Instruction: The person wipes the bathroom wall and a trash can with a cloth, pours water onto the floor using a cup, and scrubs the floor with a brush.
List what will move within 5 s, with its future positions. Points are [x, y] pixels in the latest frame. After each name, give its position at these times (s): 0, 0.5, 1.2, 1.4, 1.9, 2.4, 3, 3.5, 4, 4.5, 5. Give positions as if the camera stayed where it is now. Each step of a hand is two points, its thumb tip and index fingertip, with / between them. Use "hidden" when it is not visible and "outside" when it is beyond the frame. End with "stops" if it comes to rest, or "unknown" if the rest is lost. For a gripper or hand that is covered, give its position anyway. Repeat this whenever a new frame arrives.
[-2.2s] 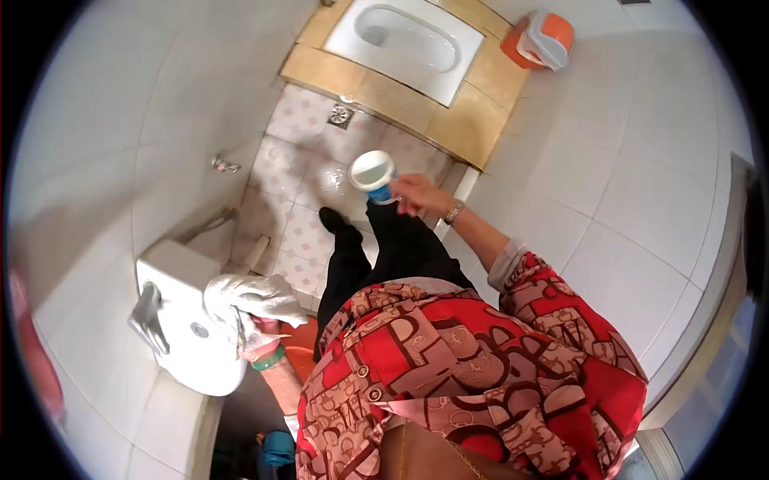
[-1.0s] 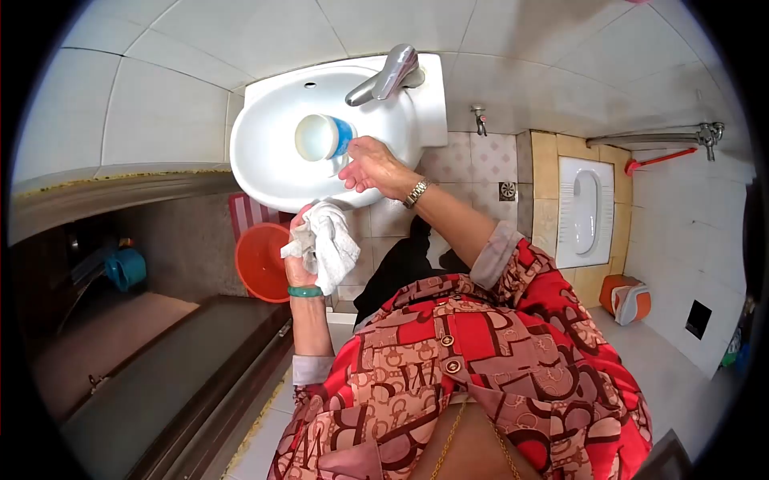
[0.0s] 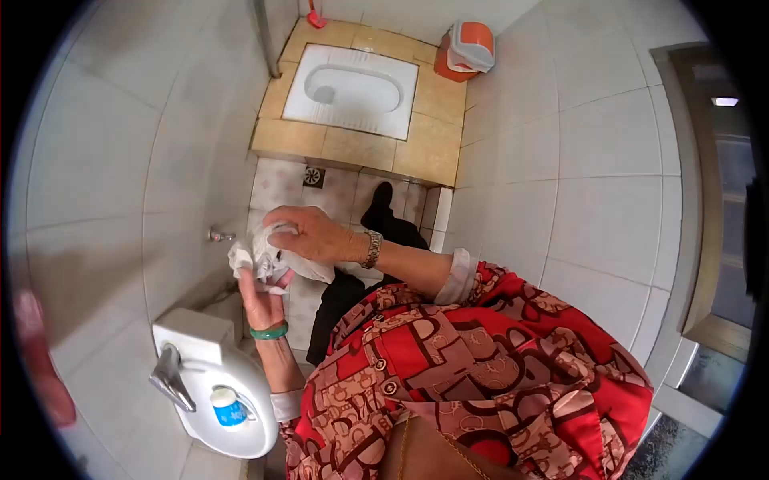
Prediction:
white cloth: [276, 254] [415, 76] [480, 64] [470, 41] [448, 16] [441, 38] [452, 43] [469, 57] [447, 65] [455, 71] [474, 94]
orange trash can with swing lid: [466, 50] [466, 50] [466, 50] [466, 50] [466, 50] [466, 50] [466, 50] [468, 53] [469, 55] [467, 56] [455, 71]
left hand: [241, 270]/[249, 250] [419, 116]/[419, 99] [447, 52]/[446, 57] [441, 50]/[440, 56] [435, 34]/[448, 47] [426, 37]/[444, 49] [434, 41]/[447, 55] [451, 54]/[451, 57] [454, 53]/[452, 59] [453, 49]/[448, 51] [434, 62]/[430, 64]
right hand: [278, 245]/[270, 226] [424, 80]/[415, 82] [479, 63]/[491, 66] [469, 43]/[482, 41] [455, 17]/[456, 11] [447, 42]/[448, 39] [457, 49]/[457, 41] [471, 63]/[478, 55] [449, 70]/[453, 68] [460, 76]/[463, 74] [478, 94]/[480, 96]

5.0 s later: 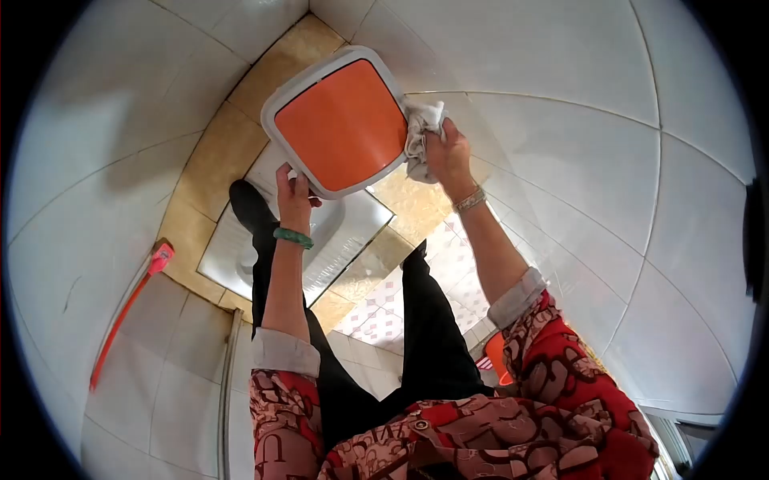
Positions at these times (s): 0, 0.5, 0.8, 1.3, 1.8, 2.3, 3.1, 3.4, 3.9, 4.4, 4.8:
white cloth: [422, 138] [274, 73] [312, 59] [307, 64] [355, 76] [383, 76] [301, 145] [374, 222] [391, 142] [397, 177] [397, 174]
orange trash can with swing lid: [338, 122] [340, 133] [340, 128] [353, 130] [366, 144] [379, 157] [368, 161] [387, 159] [368, 160] [374, 163] [372, 155]
left hand: [302, 171]/[297, 163] [300, 172]/[298, 163] [301, 172]/[301, 168] [304, 168]/[305, 166] [327, 187]/[327, 180] [337, 194]/[337, 192] [332, 198]/[333, 196] [333, 198]/[334, 195] [333, 190]/[335, 186] [369, 200]/[325, 176] [360, 197]/[345, 190]
right hand: [428, 132]/[429, 122] [293, 58]/[277, 54] [317, 56]/[314, 53] [315, 61]/[305, 60] [374, 64]/[356, 63] [395, 79]/[390, 72] [330, 164]/[309, 154] [388, 258]/[370, 252] [417, 157]/[399, 124] [423, 191]/[407, 160] [424, 190]/[405, 158]

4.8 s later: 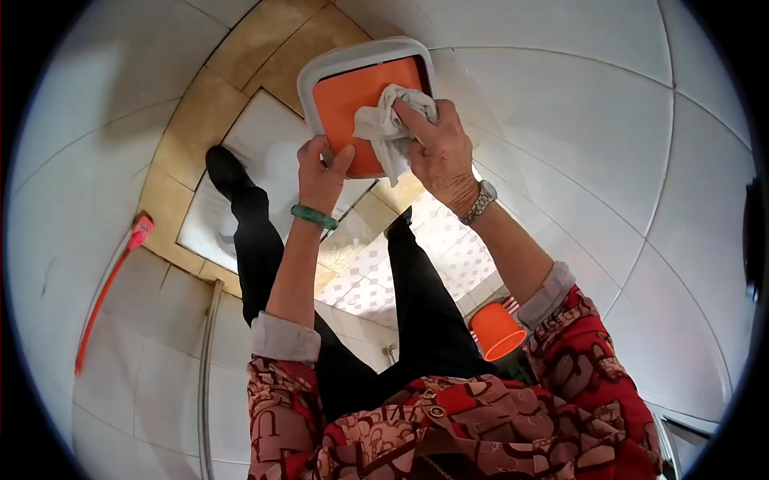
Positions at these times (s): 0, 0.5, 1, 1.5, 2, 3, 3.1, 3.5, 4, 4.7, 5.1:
white cloth: [390, 124] [439, 124] [429, 201] [372, 204] [355, 123] [390, 82] [392, 94] [331, 11] [373, 55] [454, 293] [524, 354]
orange trash can with swing lid: [363, 108] [369, 111] [402, 139] [384, 127] [310, 123] [305, 13] [302, 10] [289, 16] [307, 20] [324, 56] [324, 56]
left hand: [348, 152]/[332, 145] [349, 151]/[340, 153] [361, 162]/[349, 158] [352, 156]/[344, 150] [304, 169]/[301, 170] [291, 41]/[286, 47] [290, 38]/[281, 46] [287, 60]/[265, 61] [287, 60]/[264, 56] [423, 267]/[437, 253] [484, 347]/[481, 345]
right hand: [420, 143]/[401, 106] [469, 132]/[464, 94] [456, 199]/[447, 178] [390, 225]/[370, 201] [371, 134]/[364, 109] [414, 83]/[406, 71] [419, 89]/[418, 69] [356, 26]/outside [395, 37]/[398, 32] [471, 281]/[459, 257] [590, 326]/[587, 316]

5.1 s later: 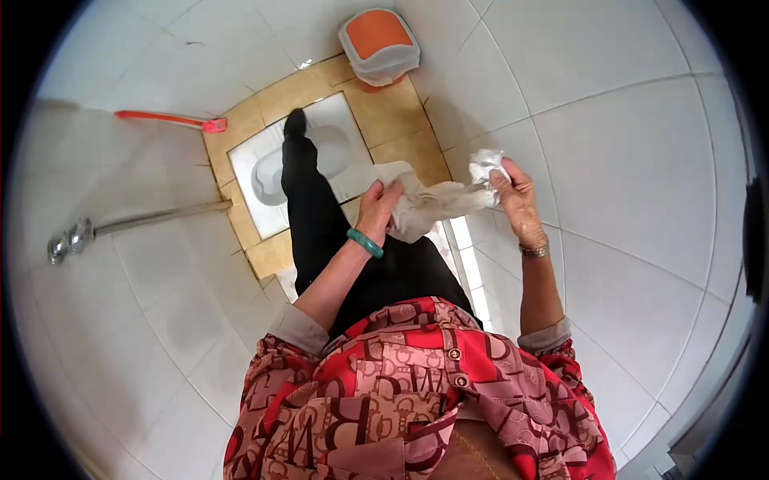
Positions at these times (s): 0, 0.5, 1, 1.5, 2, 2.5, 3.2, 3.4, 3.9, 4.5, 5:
blue and white cup: hidden hidden outside outside outside outside outside outside outside [335, 468] [336, 471]
white cloth: [433, 198] [446, 232] [386, 352] [353, 393] [364, 410] outside [339, 478] [340, 478] [346, 479] stops
chrome faucet lever: hidden hidden outside outside outside outside outside outside outside [309, 479] [308, 476]
left hand: [399, 186]/[397, 190] [412, 238]/[415, 238] [395, 364]/[377, 343] [353, 417]/[336, 399] [361, 428]/[343, 422] outside [352, 479]/outside outside [345, 469]/[341, 453] [341, 460]/[350, 451] [342, 460]/[347, 451]
right hand: [492, 170]/[486, 161] [495, 235]/[487, 228] [388, 359]/[382, 355] [364, 404]/[356, 393] [361, 410]/[332, 410] [363, 470]/[363, 465] [376, 461]/[370, 458] [375, 459]/[368, 456] [361, 469]/[360, 463] [313, 478]/[310, 479] [310, 479]/[309, 478]

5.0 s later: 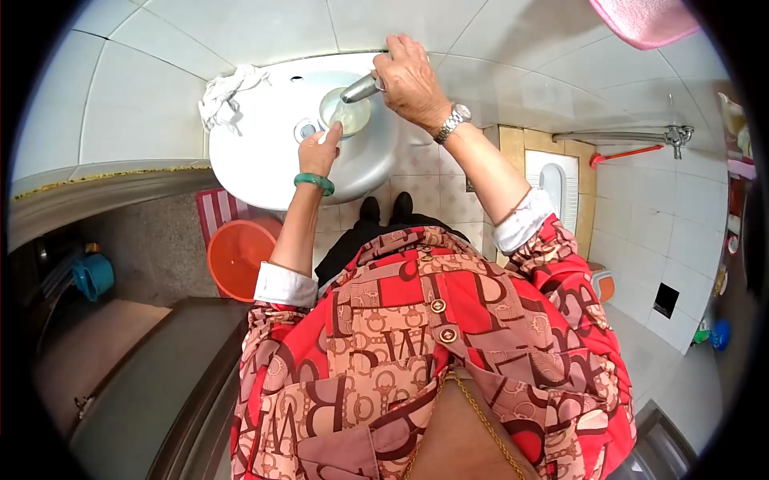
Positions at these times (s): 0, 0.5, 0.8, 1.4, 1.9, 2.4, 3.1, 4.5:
blue and white cup: [345, 112] [338, 115] [338, 117] [338, 116] [338, 117] [350, 115] [354, 116] [626, 243]
chrome faucet lever: [386, 70] [385, 70] [387, 69] [390, 66] [403, 64] stops
left hand: [340, 127]/[338, 138] [334, 126]/[335, 145] [335, 128]/[328, 148] [333, 127]/[338, 149] [335, 133]/[341, 149] [336, 151]/[339, 152] [360, 54]/[358, 47] [396, 71]/[392, 45]
right hand: [388, 72]/[388, 72] [389, 72]/[389, 69] [389, 73]/[387, 69] [394, 72]/[389, 64] [390, 142]/[387, 126] [339, 144]/[337, 154] [351, 148]/[349, 153] [623, 245]/[619, 249]

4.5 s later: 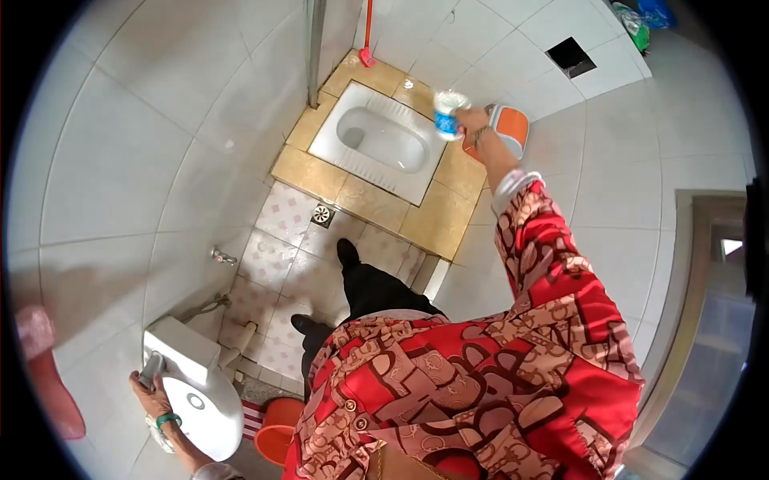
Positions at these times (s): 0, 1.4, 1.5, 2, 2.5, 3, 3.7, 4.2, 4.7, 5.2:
blue and white cup: [449, 118] [399, 93] [395, 100] [396, 207] [335, 145] [330, 213] [308, 184] [261, 246] [201, 438] [196, 417]
right hand: [456, 112]/[457, 123] [408, 111]/[408, 118] [407, 118]/[406, 123] [403, 209]/[408, 216] [341, 153]/[349, 160] [337, 217]/[343, 225] [323, 184]/[324, 187] [289, 243]/[289, 254] [213, 427]/[227, 432] [204, 426]/[213, 427]

